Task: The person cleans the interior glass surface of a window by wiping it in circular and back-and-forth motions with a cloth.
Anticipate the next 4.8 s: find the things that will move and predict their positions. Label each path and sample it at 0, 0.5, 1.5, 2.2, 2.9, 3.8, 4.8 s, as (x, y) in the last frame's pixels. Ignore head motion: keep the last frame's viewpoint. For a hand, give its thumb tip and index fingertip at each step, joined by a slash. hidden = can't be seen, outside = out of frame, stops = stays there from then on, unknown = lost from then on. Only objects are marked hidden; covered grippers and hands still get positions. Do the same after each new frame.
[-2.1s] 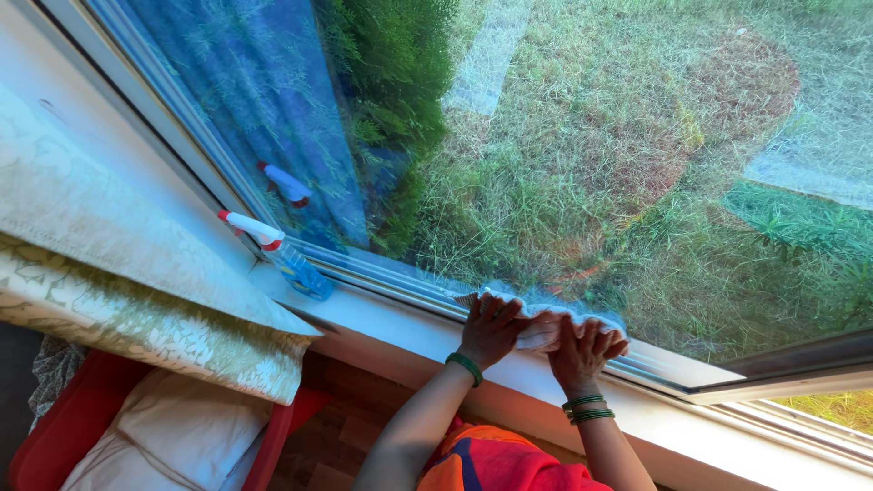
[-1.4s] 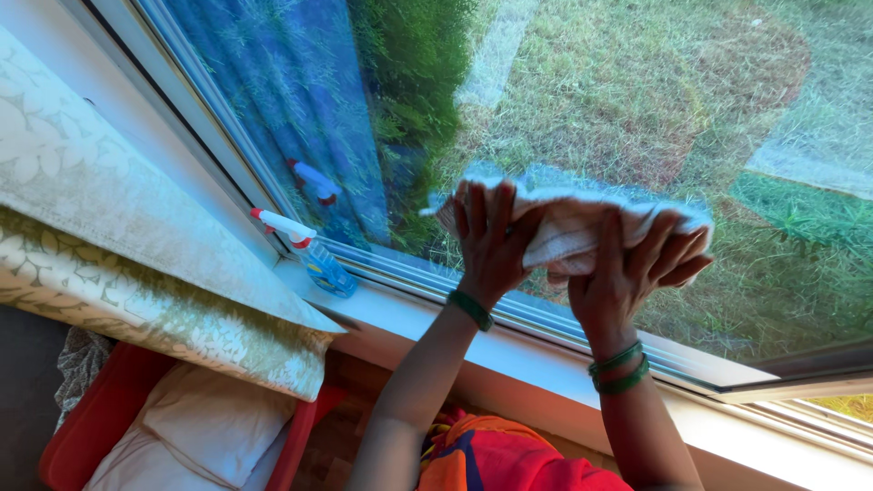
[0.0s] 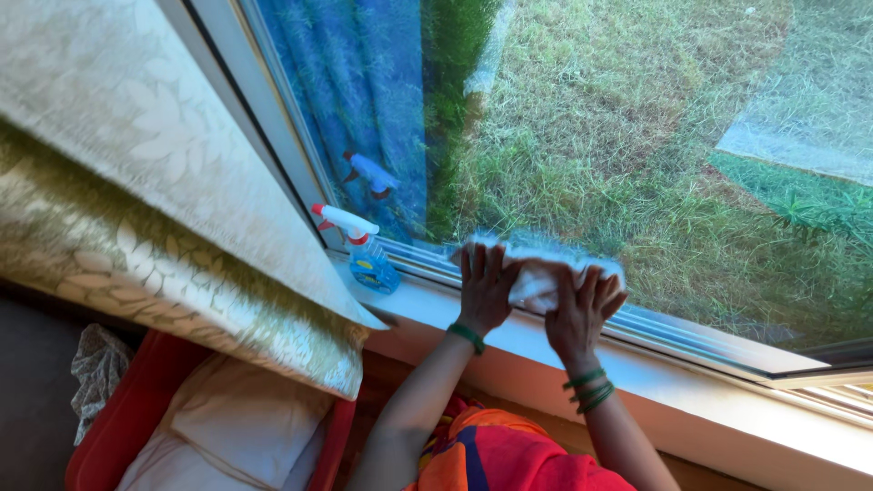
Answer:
white striped cleaning cloth: (537, 278) (519, 171) (485, 277) (577, 205) (597, 270) (595, 310) (768, 290)
left hand: (513, 280)/(519, 259) (499, 182)/(482, 150) (470, 284)/(447, 258) (579, 216)/(550, 171) (578, 271)/(582, 255) (572, 320)/(589, 299) (725, 290)/(761, 272)
right hand: (562, 297)/(565, 264) (525, 192)/(553, 146) (511, 284)/(490, 262) (612, 225)/(620, 186) (608, 276)/(639, 256) (618, 338)/(627, 304) (752, 297)/(863, 292)

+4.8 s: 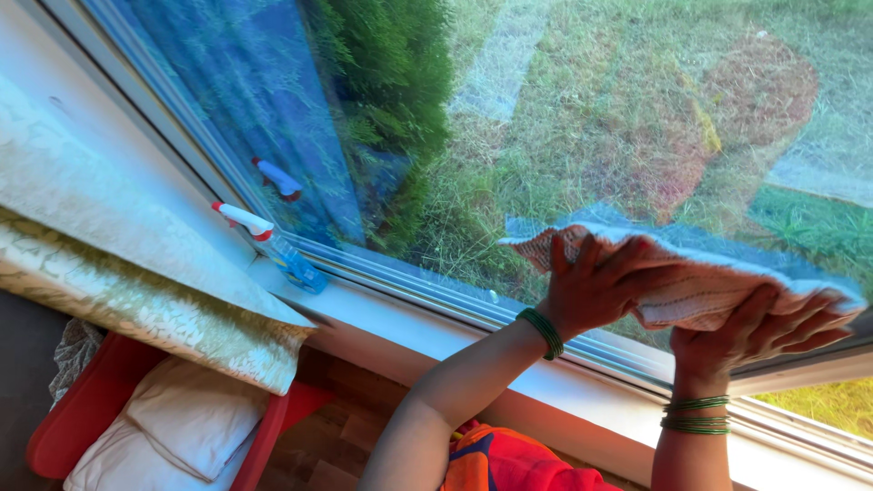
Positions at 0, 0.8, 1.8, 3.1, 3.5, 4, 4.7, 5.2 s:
white striped cleaning cloth: (689, 284) (621, 332) (756, 243) (605, 259) (638, 114) (550, 214) (491, 187) (388, 61)
left hand: (653, 285)/(676, 264) (592, 339)/(616, 322) (730, 259)/(761, 216) (564, 271)/(582, 246) (577, 131)/(588, 93) (516, 217)/(526, 187) (462, 197)/(470, 168) (365, 80)/(320, 34)
right hand: (682, 293)/(774, 284) (644, 347)/(676, 326) (718, 278)/(869, 253) (629, 284)/(664, 256) (652, 156)/(725, 96) (576, 228)/(609, 190) (521, 215)/(541, 169) (434, 102)/(429, 21)

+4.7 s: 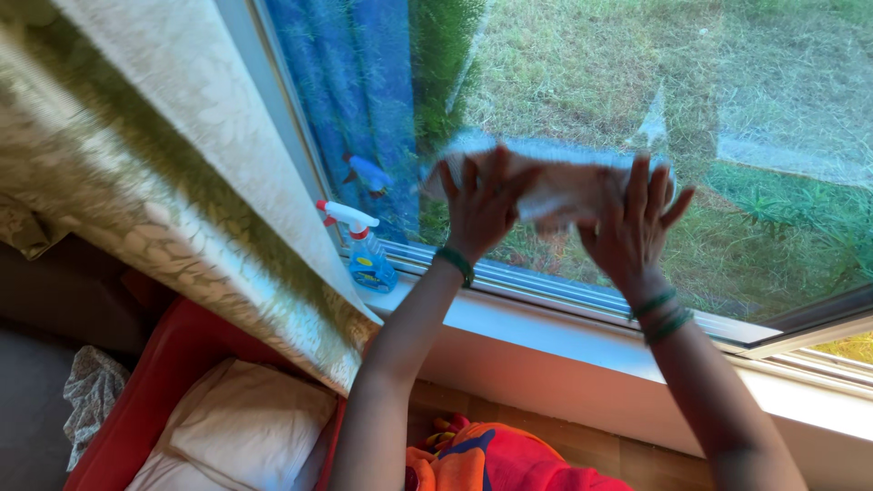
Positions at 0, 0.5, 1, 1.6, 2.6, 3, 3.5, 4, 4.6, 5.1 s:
white striped cleaning cloth: (552, 187) (516, 62) (470, 185) (531, 264) (681, 217) (629, 263) (583, 294) (653, 248) outside (796, 251)
left hand: (516, 198)/(535, 169) (490, 79)/(462, 30) (479, 191)/(423, 169) (507, 273)/(495, 242) (652, 227)/(665, 194) (613, 262)/(628, 246) (556, 290)/(572, 281) (620, 252)/(629, 232) (856, 207)/outside (829, 261)/outside
right hand: (579, 214)/(607, 170) (546, 104)/(561, 26) (486, 190)/(479, 155) (568, 275)/(549, 255) (664, 222)/(767, 199) (616, 274)/(692, 262) (608, 312)/(628, 290) (663, 259)/(720, 235) outside (775, 280)/(823, 282)

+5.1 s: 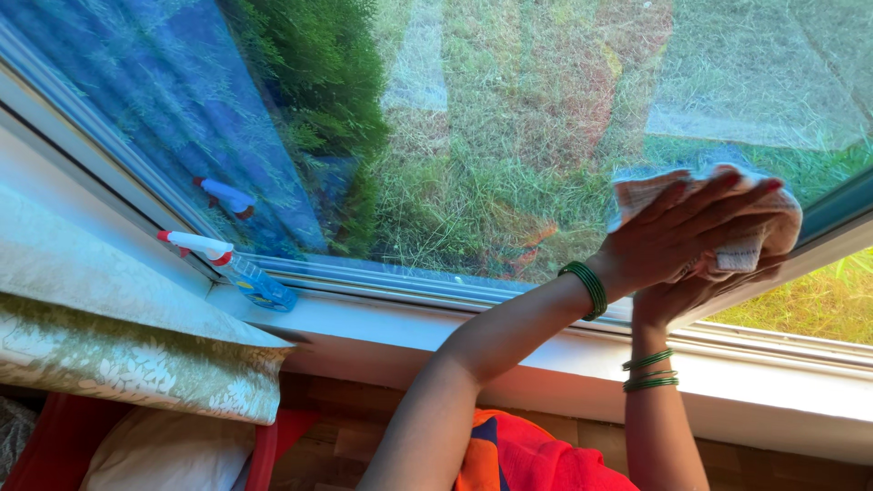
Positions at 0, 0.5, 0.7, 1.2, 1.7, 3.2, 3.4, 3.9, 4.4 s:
white striped cleaning cloth: (709, 222) (763, 182) (730, 156) (539, 102) (436, 189) (341, 179) (362, 203) (440, 268) (499, 199)
left hand: (730, 232)/(776, 201) (759, 197)/(833, 190) (736, 168)/(808, 155) (522, 116)/(557, 77) (411, 195)/(413, 168) (332, 183)/(289, 158) (360, 202)/(308, 188) (425, 272)/(398, 251) (477, 208)/(470, 175)
right hand: (699, 254)/(749, 251) (683, 244)/(707, 226) (659, 220)/(709, 228) (549, 160)/(619, 125) (462, 214)/(464, 176) (388, 198)/(356, 171) (396, 225)/(371, 198) (475, 281)/(450, 260) (540, 219)/(535, 184)

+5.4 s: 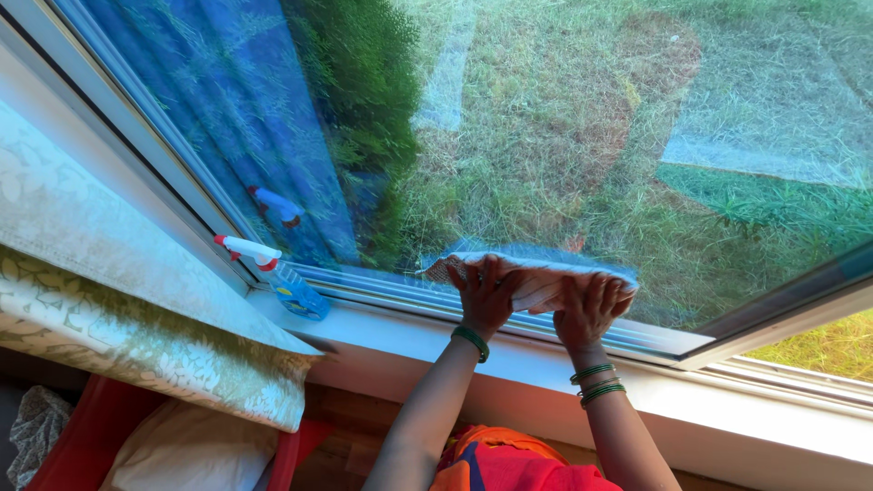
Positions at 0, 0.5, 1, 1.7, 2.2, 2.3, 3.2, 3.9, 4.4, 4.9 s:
white striped cleaning cloth: (536, 284) (546, 278) (710, 167) (650, 264) (574, 298) (566, 290) (519, 175) (462, 261) (493, 274) (602, 194)
left hand: (513, 281)/(520, 270) (518, 292)/(533, 269) (667, 180)/(697, 140) (658, 275)/(670, 247) (561, 305)/(576, 292) (553, 298)/(565, 285) (490, 175)/(492, 146) (444, 264)/(446, 248) (497, 288)/(480, 252) (590, 203)/(592, 169)
right hand: (564, 293)/(567, 275) (578, 303)/(587, 272) (735, 196)/(795, 142) (647, 292)/(717, 270) (588, 317)/(621, 293) (579, 310)/(610, 286) (519, 192)/(556, 143) (471, 274)/(479, 251) (524, 296)/(522, 265) (599, 215)/(656, 179)

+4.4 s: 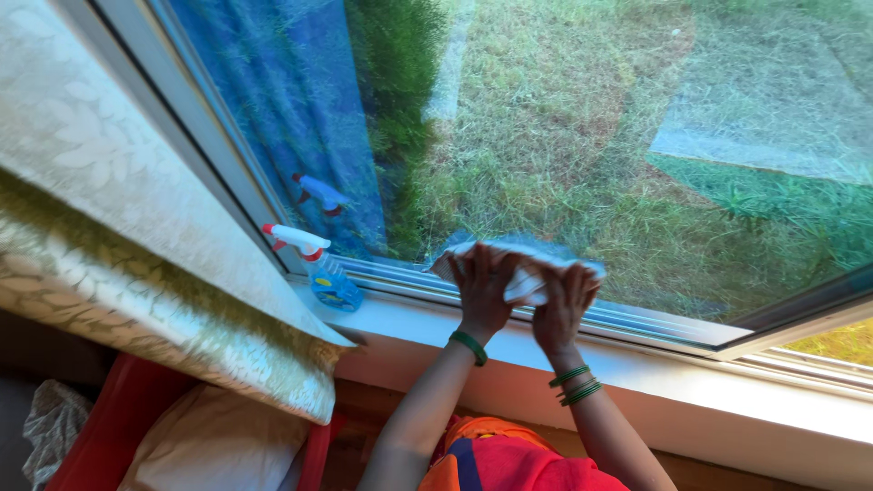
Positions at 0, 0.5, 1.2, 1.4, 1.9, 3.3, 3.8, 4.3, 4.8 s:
white striped cleaning cloth: (522, 274) (656, 199) (605, 290) (592, 295) (613, 287) (681, 276) (709, 191) (670, 117) (557, 118)
left hand: (527, 289)/(512, 253) (639, 206)/(647, 173) (600, 287)/(616, 272) (575, 294)/(597, 282) (587, 291)/(603, 272) (692, 280)/(729, 259) (702, 236)/(805, 206) (697, 190)/(727, 88) (586, 140)/(582, 83)
right hand: (551, 297)/(551, 266) (654, 219)/(716, 185) (604, 293)/(647, 286) (597, 301)/(627, 289) (624, 294)/(660, 273) (657, 303)/(720, 287) (659, 253)/(708, 219) (647, 187)/(693, 138) (568, 159)/(575, 103)

